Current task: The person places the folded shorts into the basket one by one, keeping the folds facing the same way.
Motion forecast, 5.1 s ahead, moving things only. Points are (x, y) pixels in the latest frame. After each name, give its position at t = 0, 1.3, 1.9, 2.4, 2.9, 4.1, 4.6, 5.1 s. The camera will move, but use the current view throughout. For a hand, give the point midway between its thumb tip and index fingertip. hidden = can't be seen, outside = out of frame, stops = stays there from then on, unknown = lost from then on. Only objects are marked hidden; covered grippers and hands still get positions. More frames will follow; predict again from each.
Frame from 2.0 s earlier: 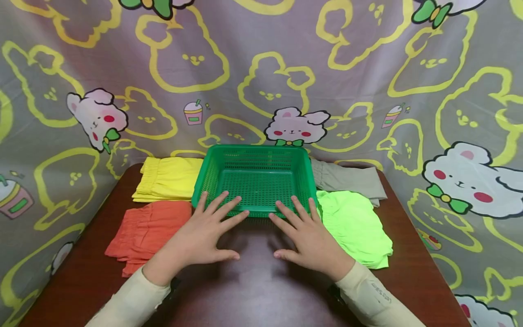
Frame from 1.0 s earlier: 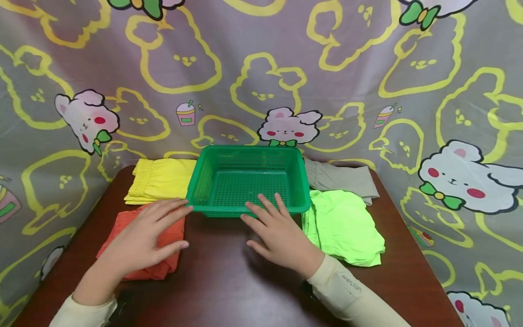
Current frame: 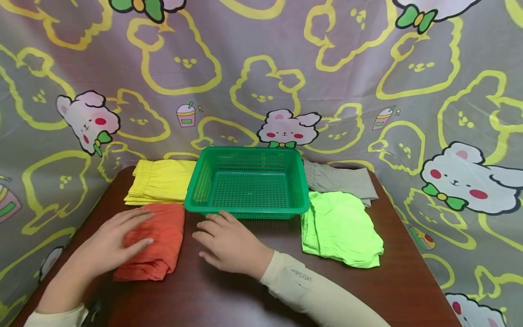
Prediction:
folded orange shorts: (147, 240) (147, 240) (148, 241) (148, 240) (149, 240) (156, 246) (161, 248) (166, 252)
left hand: (153, 231) (149, 237) (151, 242) (153, 242) (154, 241) (163, 246) (168, 249) (174, 253)
right hand: (196, 245) (155, 247) (159, 248) (158, 255) (159, 256) (168, 261) (173, 264) (180, 268)

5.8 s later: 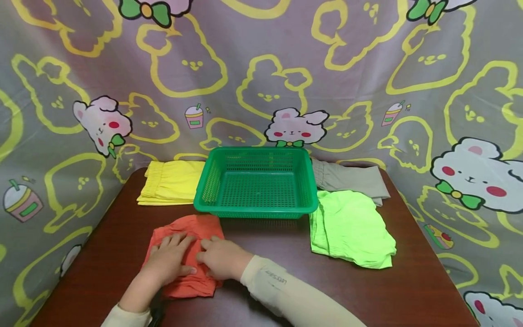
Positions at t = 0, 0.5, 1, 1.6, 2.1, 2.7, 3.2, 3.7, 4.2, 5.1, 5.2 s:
folded orange shorts: (186, 254) (191, 256) (199, 258) (212, 258) (219, 259) (229, 259) (237, 259) (248, 260) (256, 260) stops
left hand: (196, 255) (202, 257) (211, 258) (223, 260) (231, 260) (241, 260) (248, 261) (258, 261) (268, 261) (258, 247) (256, 244)
right hand: (202, 271) (211, 272) (220, 274) (232, 275) (240, 276) (249, 275) (257, 276) (267, 276) (276, 276) (277, 271) (277, 270)

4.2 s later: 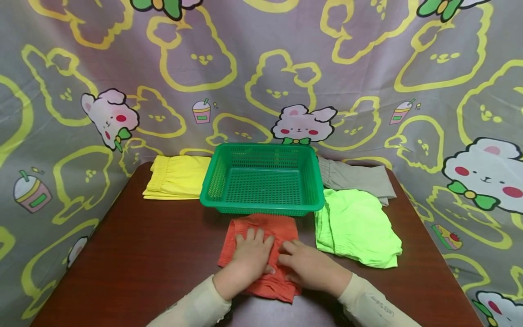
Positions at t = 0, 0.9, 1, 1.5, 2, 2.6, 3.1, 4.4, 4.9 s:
left hand: (273, 257) (264, 244) (261, 241) (245, 235) (243, 233) (247, 235) (246, 234) (256, 235) (254, 231)
right hand: (281, 273) (282, 268) (283, 267) (288, 246) (297, 247) (296, 247) (297, 248) (293, 240) (291, 239)

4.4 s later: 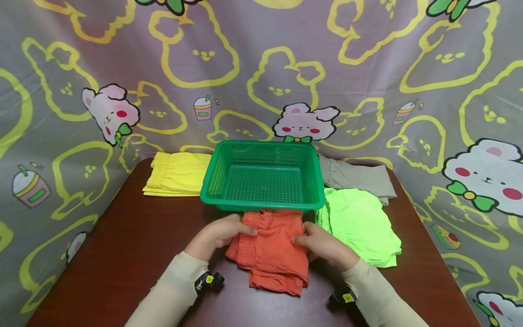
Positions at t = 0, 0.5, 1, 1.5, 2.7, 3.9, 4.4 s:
folded orange shorts: (270, 250) (267, 250) (265, 251) (265, 250) (265, 248) (269, 229) (267, 223)
left hand: (256, 233) (254, 229) (251, 224) (250, 221) (245, 215) (248, 205) (245, 202)
right hand: (293, 238) (291, 237) (291, 237) (293, 235) (295, 233) (301, 214) (299, 209)

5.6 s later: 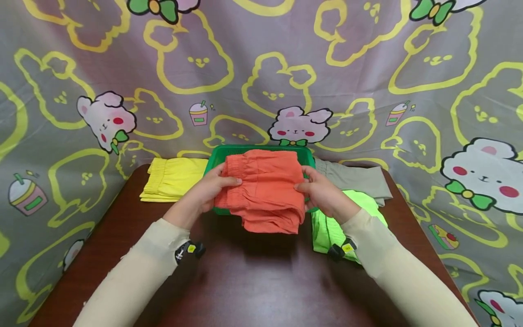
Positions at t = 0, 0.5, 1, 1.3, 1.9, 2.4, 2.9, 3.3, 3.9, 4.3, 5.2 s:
folded orange shorts: (263, 190) (262, 174) (262, 171) (261, 172) (260, 177) (260, 178) (261, 179) (260, 180) stops
left hand: (241, 171) (242, 157) (243, 154) (243, 155) (242, 162) (241, 165) (241, 167) (242, 169) (241, 170) (243, 173) (240, 177)
right hand: (292, 177) (291, 164) (291, 161) (290, 162) (288, 168) (287, 169) (287, 170) (285, 171) (284, 175) (285, 176) (285, 180)

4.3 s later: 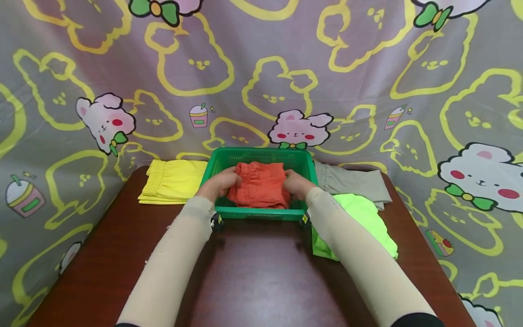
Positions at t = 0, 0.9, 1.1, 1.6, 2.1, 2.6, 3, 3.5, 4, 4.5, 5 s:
left hand: (242, 177) (239, 180) (239, 183) (233, 188) (234, 188) (234, 186) (234, 185) (236, 182) (239, 181) (254, 185) (266, 189)
right hand: (285, 181) (284, 184) (284, 185) (284, 190) (285, 194) (284, 192) (284, 190) (286, 188) stops

